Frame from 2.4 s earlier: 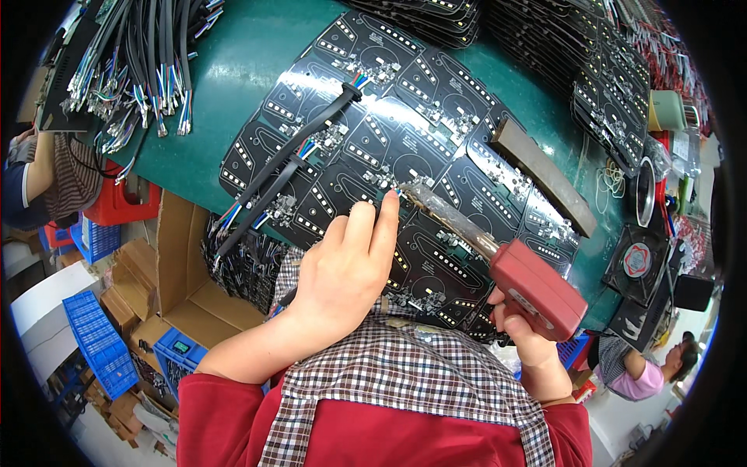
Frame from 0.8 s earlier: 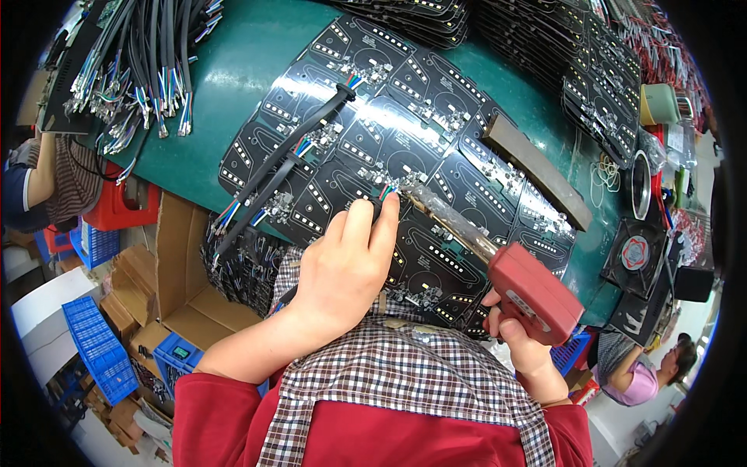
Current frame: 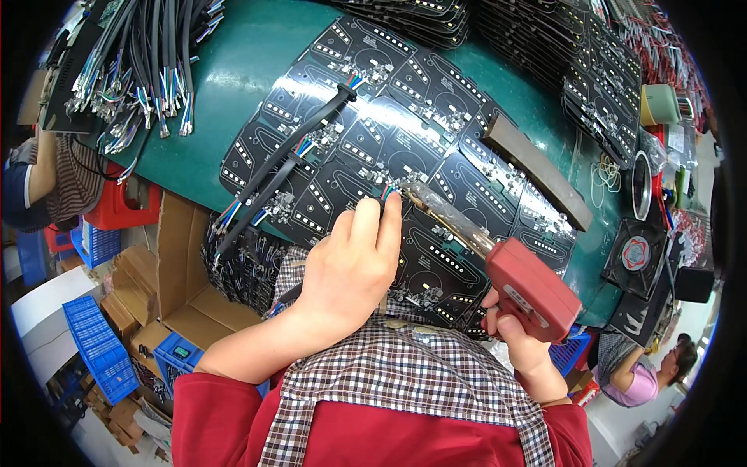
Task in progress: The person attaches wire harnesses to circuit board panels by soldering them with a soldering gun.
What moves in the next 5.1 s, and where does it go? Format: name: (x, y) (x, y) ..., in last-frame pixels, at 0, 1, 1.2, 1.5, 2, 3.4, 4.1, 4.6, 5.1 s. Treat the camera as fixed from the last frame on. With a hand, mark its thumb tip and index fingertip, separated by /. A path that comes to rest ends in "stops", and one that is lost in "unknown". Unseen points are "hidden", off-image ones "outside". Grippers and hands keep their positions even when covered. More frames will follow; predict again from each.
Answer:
red soldering gun: (523, 280) (602, 288) (632, 338) hidden (623, 167) (570, 196) (568, 198) (570, 200) (564, 211)
black wire harness: (333, 259) (329, 203) stops
black wire harness: hidden (142, 47) (146, 45) (154, 37) (360, 121) (380, 182) (381, 183) (383, 184) (387, 185)
left hand: (373, 241)/(387, 197) outside outside outside (409, 120)/(415, 108) (408, 176)/(425, 132) (407, 177)/(424, 131) (409, 178)/(427, 131) (414, 172)/(426, 131)
right hand: (500, 318)/(496, 274) (598, 317)/(590, 280) (609, 372)/(608, 322) (691, 346)/(695, 324) (621, 200)/(603, 154) (555, 232)/(539, 201) (548, 236)/(539, 205) (554, 237)/(540, 199) (538, 251)/(532, 211)

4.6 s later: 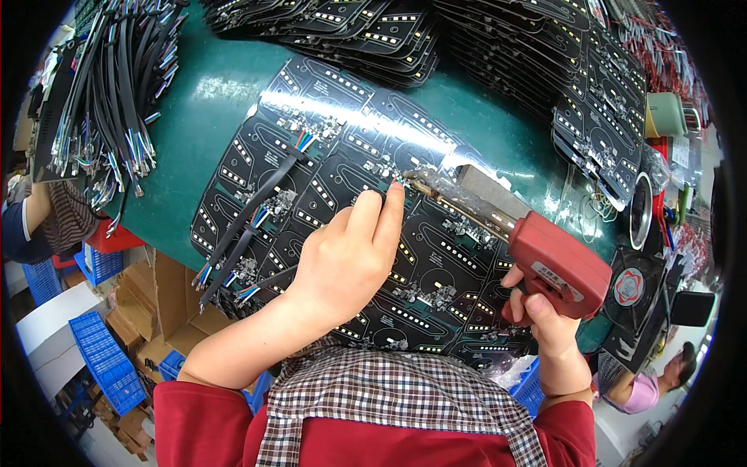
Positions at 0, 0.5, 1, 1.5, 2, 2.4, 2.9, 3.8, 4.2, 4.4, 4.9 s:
red soldering gun: (550, 257) (544, 264) (547, 266) (550, 272) (541, 275) (536, 275) (594, 288) (621, 374) (514, 395) (483, 409) (514, 394)
black wire harness: (335, 257) (339, 258) (339, 258) (343, 259) (340, 261) (339, 257) (319, 285) stops
black wire harness: hidden hidden hidden hidden hidden hidden hidden (77, 81) (417, 404) (415, 411) (408, 417)
left hand: (373, 233)/(389, 184) (377, 227)/(388, 184) (383, 231)/(397, 188) (381, 223)/(393, 190) (393, 223)/(406, 192) (387, 226)/(401, 186) (257, 77)/(258, 56) unknown
right hand: (525, 301)/(517, 251) (508, 310)/(509, 261) (513, 312)/(517, 263) (518, 317)/(514, 264) (500, 319)/(510, 268) (499, 315)/(510, 256) (573, 313)/(586, 272) (583, 398)/(620, 351) (443, 416)/(533, 371) (446, 395)/(515, 413) (458, 419)/(493, 381)

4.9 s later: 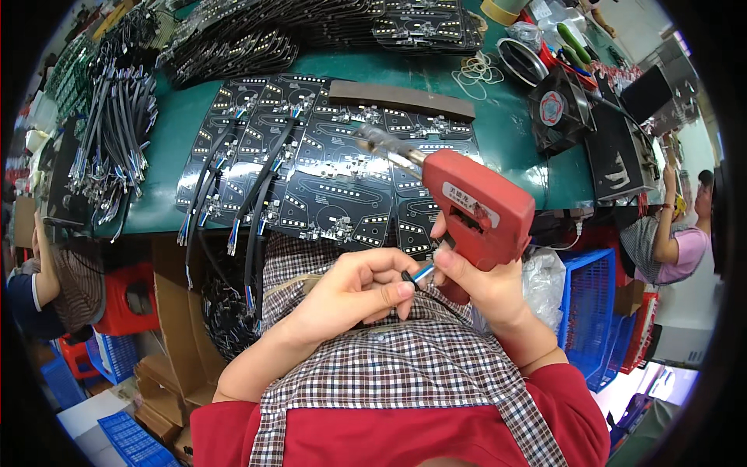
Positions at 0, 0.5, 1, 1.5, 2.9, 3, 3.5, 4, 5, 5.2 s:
red soldering gun: (469, 201) (464, 188) (486, 253) (471, 254) (496, 268) (494, 271) (486, 273) (490, 272) (504, 253) (503, 240)
black wire harness: (379, 286) (313, 293) (285, 302) (284, 305) (286, 312) (286, 312) (289, 312) (296, 310) (305, 307) (308, 306)
left hand: (414, 287)/(422, 285) (357, 283)/(374, 246) (323, 286)/(324, 244) (323, 284)/(323, 244) (321, 285)/(326, 243) (321, 287)/(326, 243) (326, 282)/(327, 248) (331, 281)/(332, 246) (335, 280)/(334, 241) (341, 265)/(331, 232)
right hand: (433, 260)/(441, 205) (416, 252)/(423, 211) (462, 295)/(455, 248) (457, 291)/(450, 252) (460, 307)/(454, 281) (465, 306)/(459, 283) (458, 315)/(455, 287) (464, 310)/(456, 271) (481, 289)/(473, 254) (496, 270)/(491, 237)

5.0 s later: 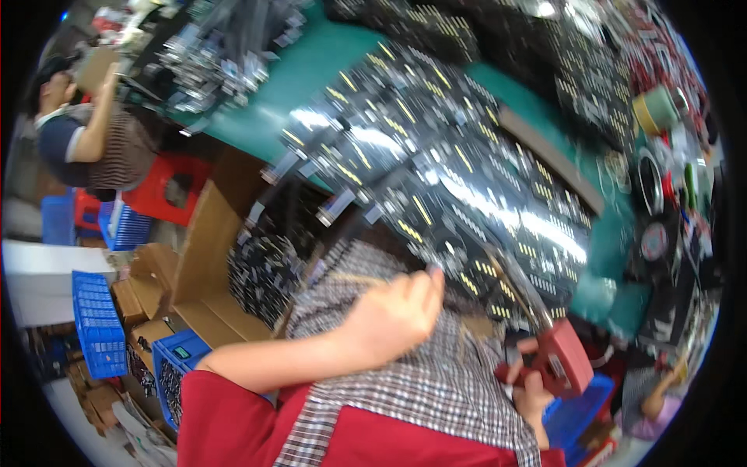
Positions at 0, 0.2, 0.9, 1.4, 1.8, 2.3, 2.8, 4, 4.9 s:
red soldering gun: (560, 353) (563, 340) (578, 344) (580, 337) (575, 310) (568, 309) (563, 314) (563, 323) (552, 335)
black wire harness: hidden hidden (252, 5) (427, 166) (424, 256) (426, 252) (426, 254) (433, 255) (435, 260)
left hand: (412, 301)/(435, 266) (432, 294)/(438, 256) outside (443, 158)/(485, 129) (447, 241)/(466, 217) (449, 247)/(469, 222) (450, 249)/(469, 222) (447, 252)/(473, 220) (451, 252)/(475, 226)
right hand: (525, 373)/(534, 338) (545, 363)/(553, 329) (557, 362)/(561, 331) (557, 361)/(561, 321) (557, 336)/(553, 296) (549, 337)/(539, 303) (542, 334)/(537, 306) (534, 347)/(540, 304) (515, 358)/(524, 327)

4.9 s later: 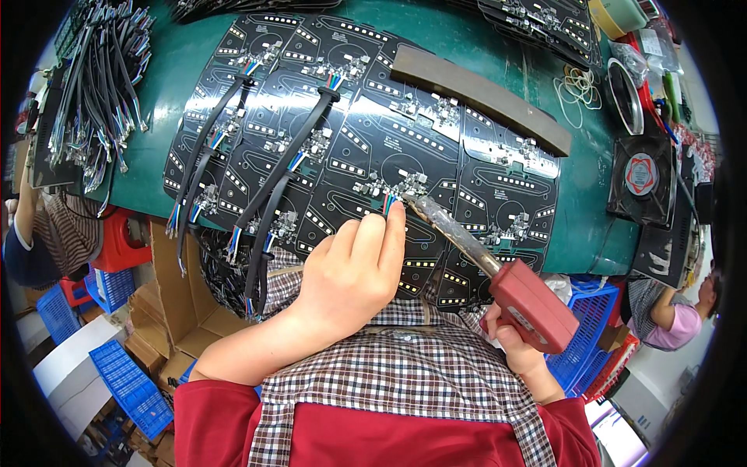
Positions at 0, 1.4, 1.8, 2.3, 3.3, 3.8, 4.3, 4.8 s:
red soldering gun: (525, 299) (629, 210) (627, 193) (561, 191) (615, 167) (617, 174) (593, 185) (579, 178)
black wire harness: hidden (83, 88) (361, 195) (456, 263) (357, 193) (370, 199) stops
left hand: (376, 240)/(395, 206) (99, 24)/(99, 16) (421, 153)/(426, 150) (517, 252)/(515, 256) (407, 159)/(426, 121) (413, 171)/(427, 145) (400, 166)/(418, 129) (398, 169)/(410, 122)
right hand: (485, 332)/(492, 291) (606, 241)/(608, 199) (606, 230)/(600, 174) (532, 247)/(549, 143) (596, 207)/(582, 153) (592, 214)/(588, 156) (577, 227)/(561, 170) (567, 222)/(547, 180)

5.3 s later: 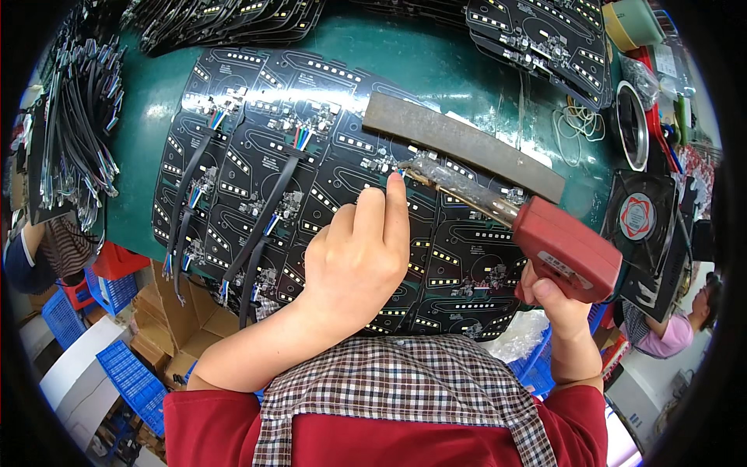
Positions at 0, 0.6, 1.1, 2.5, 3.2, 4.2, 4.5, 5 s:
red soldering gun: (558, 244) (559, 247) (555, 252) (553, 259) (552, 258) (583, 300) (568, 310) (526, 292)
black circuit board panel: (335, 196) (335, 196) (335, 196) (335, 196) (335, 196) (340, 202) (342, 200) (315, 192)
black wire harness: (350, 255) (350, 253) (352, 254) (354, 256) (353, 254) (347, 234) stops
left hand: (376, 220)/(389, 178) (376, 222)/(389, 178) (376, 222)/(389, 181) (381, 221)/(397, 182) (384, 221)/(401, 179) (379, 313)/(433, 308) (377, 311)/(439, 306) (357, 281)/(405, 266)
right hand: (533, 286)/(533, 224) (527, 298)/(527, 246) (531, 290)/(528, 236) (516, 301)/(532, 232) (522, 293)/(533, 237) (559, 326)/(575, 273) (542, 339)/(549, 276) (492, 307)/(520, 268)

